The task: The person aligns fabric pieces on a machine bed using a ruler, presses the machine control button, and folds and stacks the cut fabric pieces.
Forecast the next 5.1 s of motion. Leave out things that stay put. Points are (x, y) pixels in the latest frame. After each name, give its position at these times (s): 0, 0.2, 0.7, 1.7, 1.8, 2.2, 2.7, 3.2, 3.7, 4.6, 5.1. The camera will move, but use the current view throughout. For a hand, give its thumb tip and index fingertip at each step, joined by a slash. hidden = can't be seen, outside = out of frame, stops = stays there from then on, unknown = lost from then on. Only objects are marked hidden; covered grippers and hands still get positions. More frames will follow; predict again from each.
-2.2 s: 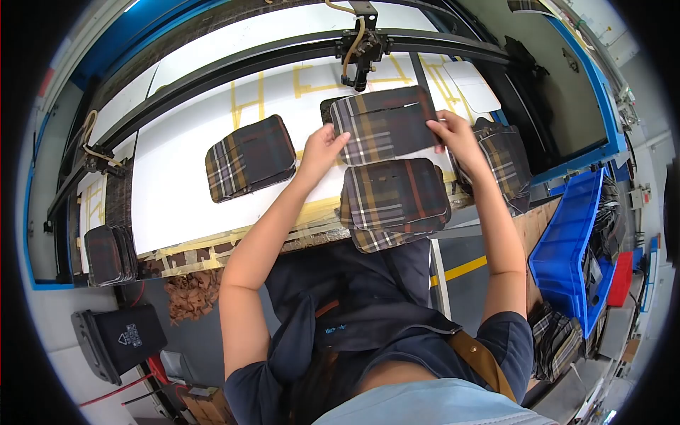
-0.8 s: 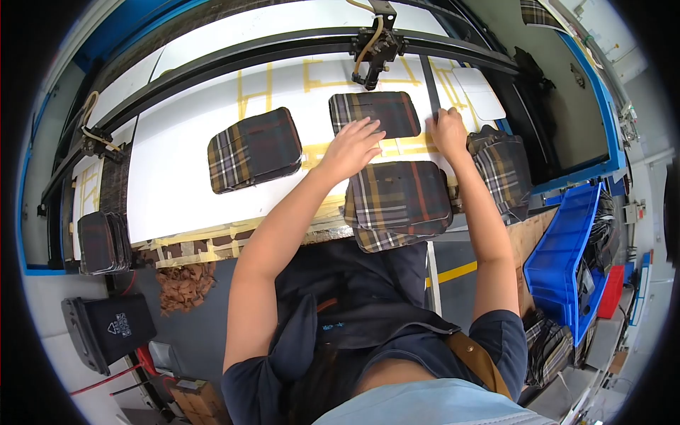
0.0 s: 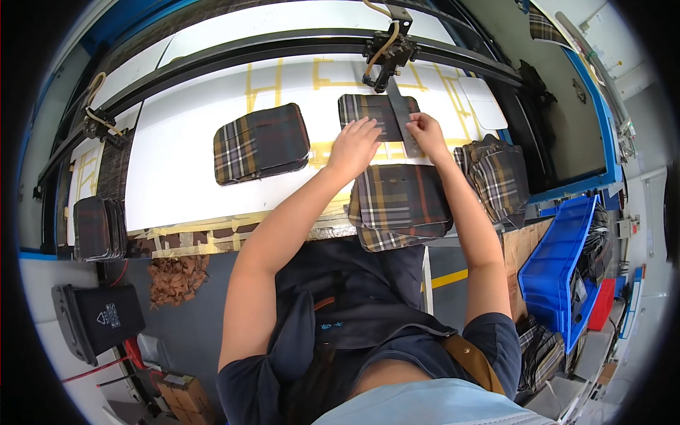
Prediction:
steel ruler: (403, 117) (391, 124) (387, 119) (392, 127) (391, 127) (391, 127) (390, 126) (421, 113) (437, 124) stops
left hand: (378, 143)/(378, 130) (377, 144)/(379, 130) (378, 144)/(379, 130) (384, 150)/(389, 135) (383, 151)/(389, 135) (382, 153)/(387, 135) (384, 154)/(386, 138) (383, 154)/(385, 139) (384, 155)/(388, 138) (396, 152)/(400, 148) (408, 179)/(400, 176)
right hand: (406, 125)/(408, 120) (395, 132)/(401, 125) (392, 140)/(397, 128) (413, 128)/(424, 131) (414, 129)/(425, 133) (421, 130)/(434, 126) (399, 127)/(397, 133) (431, 129)/(435, 133) (625, 146)/(624, 140) (617, 162)/(623, 164) (498, 186)/(500, 176)

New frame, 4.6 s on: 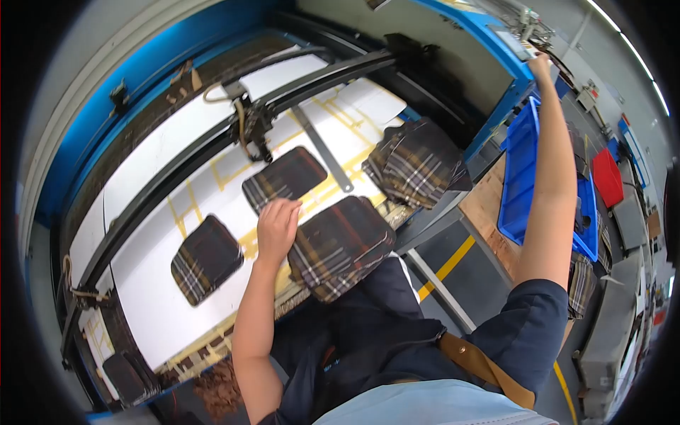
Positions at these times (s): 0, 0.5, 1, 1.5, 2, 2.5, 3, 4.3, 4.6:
left hand: (297, 212)/(298, 207) (316, 229)/(309, 231) (311, 225)/(303, 227) (306, 222)/(300, 225) stops
right hand: (528, 58)/(536, 53) (401, 182)/(396, 172) (352, 207)/(357, 202) (352, 202)/(352, 203) stops

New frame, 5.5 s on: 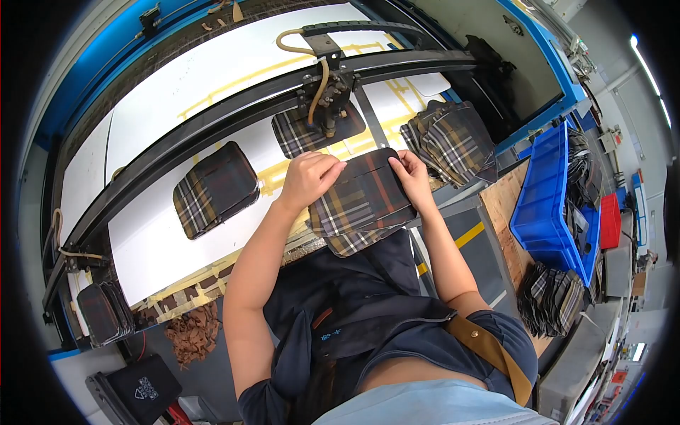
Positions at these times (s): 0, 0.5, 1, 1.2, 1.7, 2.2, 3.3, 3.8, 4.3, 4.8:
dark plaid fabric piece: (317, 129) (317, 129) (317, 129) (317, 129) (323, 123) (228, 155) (209, 187) stops
dark plaid fabric piece: (361, 191) (361, 191) (362, 191) (361, 191) (361, 190) (360, 191) (357, 175) (324, 135) (317, 123) (318, 124)

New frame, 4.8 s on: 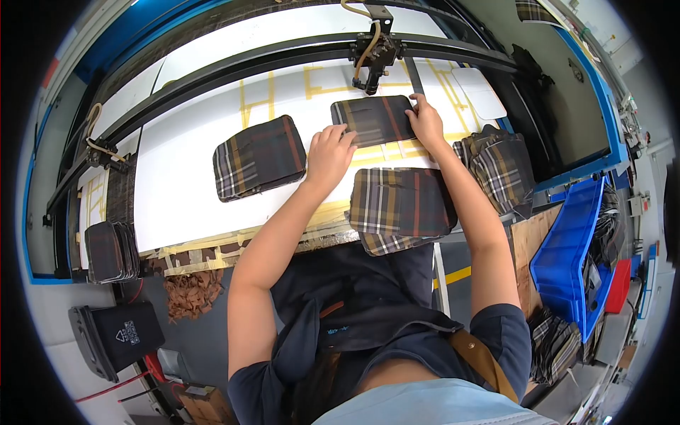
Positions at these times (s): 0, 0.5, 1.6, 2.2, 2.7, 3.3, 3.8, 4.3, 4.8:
steel ruler: (416, 83) (416, 83) (422, 97) (384, 127) (378, 127) (385, 128) stops
left hand: (353, 148)/(353, 135) (358, 156)/(372, 143) (368, 151)/(376, 140) (368, 152)/(375, 139) (375, 155)/(379, 140) (392, 159)/(388, 139) (393, 159)/(388, 139) (392, 159)/(389, 138) (387, 164)/(382, 142)
right hand: (408, 112)/(413, 98) (414, 130)/(415, 120) (436, 131)/(440, 126) (389, 128)/(393, 119) (391, 140)/(391, 125) (407, 124)/(420, 128) (411, 127)/(422, 132) stops

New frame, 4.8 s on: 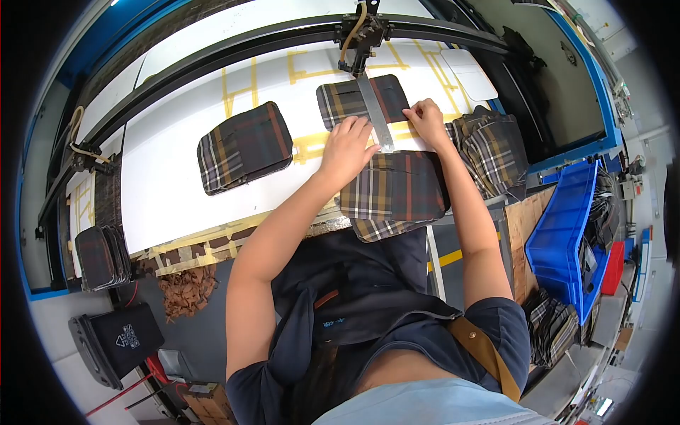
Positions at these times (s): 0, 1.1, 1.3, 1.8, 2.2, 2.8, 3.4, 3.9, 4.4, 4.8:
steel ruler: (375, 112) (374, 113) (374, 113) (375, 113) (376, 111) (435, 99) stops
left hand: (376, 147)/(371, 125) (375, 144)/(370, 122) (373, 145)/(368, 125) (373, 144)/(369, 127) (372, 144)/(368, 127) (351, 129)/(358, 117) (356, 132)/(373, 130) (356, 135)/(374, 136) (360, 142)/(373, 147) (366, 159)/(367, 163)
right hand: (403, 112)/(413, 114) (405, 110)/(413, 113) (405, 111)/(413, 114) (386, 118)/(394, 112) (376, 117)/(386, 123) (464, 94)/(467, 90) (620, 123)/(622, 114) (613, 122)/(615, 113) (617, 125)/(625, 130) (613, 151)/(623, 152)

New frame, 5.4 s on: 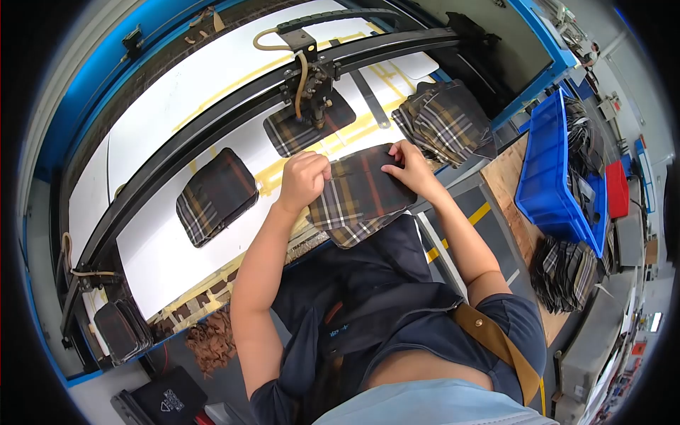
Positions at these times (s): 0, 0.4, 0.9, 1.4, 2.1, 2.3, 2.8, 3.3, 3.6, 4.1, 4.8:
left hand: (319, 172)/(321, 175) (316, 169)/(321, 172) (340, 168)/(334, 158) stops
right hand: (385, 169)/(394, 154) (387, 159)/(392, 152) (385, 151)/(384, 150) (387, 149)/(384, 149) stops

